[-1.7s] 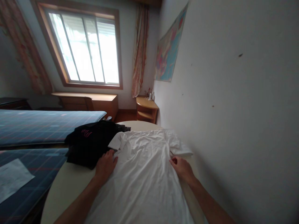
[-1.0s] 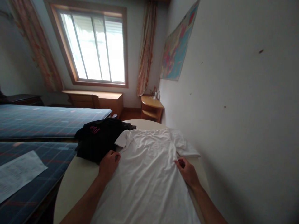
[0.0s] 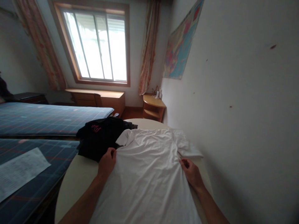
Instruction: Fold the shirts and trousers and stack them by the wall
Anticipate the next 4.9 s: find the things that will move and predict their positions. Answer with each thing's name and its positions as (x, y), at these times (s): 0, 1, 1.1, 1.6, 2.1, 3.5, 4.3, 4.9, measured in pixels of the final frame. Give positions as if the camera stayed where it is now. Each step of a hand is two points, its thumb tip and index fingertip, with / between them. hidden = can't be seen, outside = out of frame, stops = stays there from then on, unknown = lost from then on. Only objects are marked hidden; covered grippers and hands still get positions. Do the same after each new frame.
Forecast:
white short-sleeved T-shirt: (148, 171) (151, 171) (151, 171) (151, 170) (150, 172) (148, 171) (147, 165) (147, 165)
left hand: (115, 151)/(115, 152) (117, 155)/(117, 153) (118, 159)/(116, 153) (113, 162)/(115, 156) (114, 168)/(119, 161) (128, 154)/(130, 147) (117, 123)/(119, 123) (133, 145)/(134, 138)
right hand: (180, 160)/(180, 161) (186, 166)/(186, 165) (186, 171)/(186, 169) (186, 173)/(187, 173) (187, 176)/(189, 169) (158, 194)/(155, 172) (157, 176)/(156, 163) (157, 178)/(154, 164)

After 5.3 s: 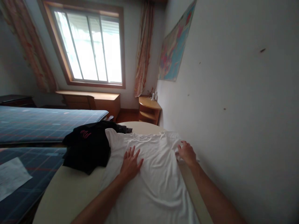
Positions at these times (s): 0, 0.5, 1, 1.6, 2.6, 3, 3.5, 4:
right hand: (179, 145)/(180, 142) (180, 146)/(179, 142) (181, 141)/(182, 136) (164, 151)/(156, 144) unknown

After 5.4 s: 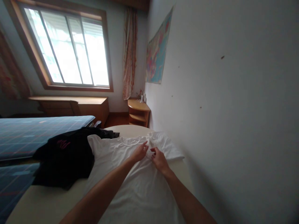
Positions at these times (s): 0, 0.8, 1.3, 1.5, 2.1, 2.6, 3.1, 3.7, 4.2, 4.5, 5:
white short-sleeved T-shirt: (133, 177) (132, 177) (126, 177) (126, 177) (124, 178) (124, 178) (127, 172) (129, 173) (128, 185) (127, 190) (127, 190)
left hand: (148, 147)/(148, 142) (145, 142)/(145, 139) (137, 147)/(138, 141) (139, 148)/(139, 142) (133, 150)/(137, 142) (133, 153)/(136, 148) (136, 148)/(138, 142) (139, 151)/(142, 147) (145, 189)/(150, 184) (143, 190)/(148, 189) (138, 196)/(144, 192)
right hand: (153, 156)/(150, 150) (150, 158)/(149, 152) (145, 168)/(145, 166) (151, 174)/(149, 172) (134, 192)/(131, 177) (131, 174)/(131, 160) (131, 163)/(137, 152) (141, 156)/(139, 154) (161, 200)/(164, 199) (166, 218)/(163, 207) outside

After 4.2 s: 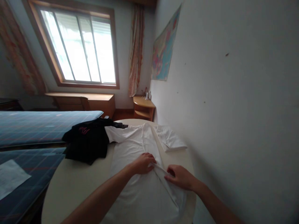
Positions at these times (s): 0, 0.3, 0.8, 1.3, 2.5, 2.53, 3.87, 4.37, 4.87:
left hand: (153, 169)/(157, 166) (151, 169)/(155, 168) (147, 173)/(152, 170) (153, 193)/(158, 177) (163, 220)/(174, 215) (163, 221)/(173, 215) (113, 137)/(111, 134) (114, 135)/(112, 128) (113, 139)/(113, 130)
right hand: (166, 177)/(169, 177) (171, 186)/(168, 180) (154, 204)/(152, 198) (165, 170)/(166, 173) (149, 153)/(148, 146) (148, 153)/(147, 146) (146, 149)/(148, 142) unknown

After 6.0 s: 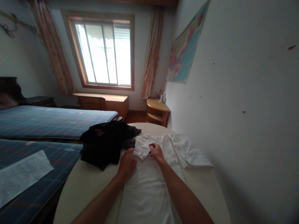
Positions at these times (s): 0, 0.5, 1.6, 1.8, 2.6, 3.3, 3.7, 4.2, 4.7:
white short-sleeved T-shirt: (153, 175) (153, 173) (153, 170) (153, 170) (157, 172) (161, 175) (161, 172) (157, 164) (156, 168)
left hand: (133, 160)/(136, 150) (132, 155)/(135, 154) (133, 154)/(136, 153) (134, 153)/(136, 154) (142, 158)/(143, 154) (160, 180)/(159, 166) (158, 177)/(158, 161) (150, 161)/(151, 154) (138, 183)/(139, 174)
right hand: (150, 147)/(149, 146) (143, 139)/(144, 139) (137, 142)/(136, 141) (137, 143)/(137, 140) (142, 140)/(143, 139) (157, 152)/(154, 146) (153, 155)/(152, 149) (152, 143)/(152, 138) (154, 156)/(149, 151)

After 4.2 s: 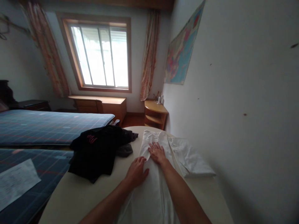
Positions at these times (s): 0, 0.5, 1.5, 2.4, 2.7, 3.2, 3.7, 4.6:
white short-sleeved T-shirt: (154, 172) (154, 178) (158, 182) (158, 180) (157, 183) (157, 183) (156, 180) (158, 179)
left hand: (147, 169)/(148, 161) (133, 197)/(134, 186) (142, 221)/(148, 216) outside/(152, 223) outside outside outside outside
right hand: (149, 148)/(150, 143) (152, 163)/(146, 157) (153, 193)/(149, 185) (153, 193)/(151, 177) (160, 187)/(156, 180) (158, 192)/(154, 188) (151, 161)/(152, 162) (155, 161)/(155, 155)

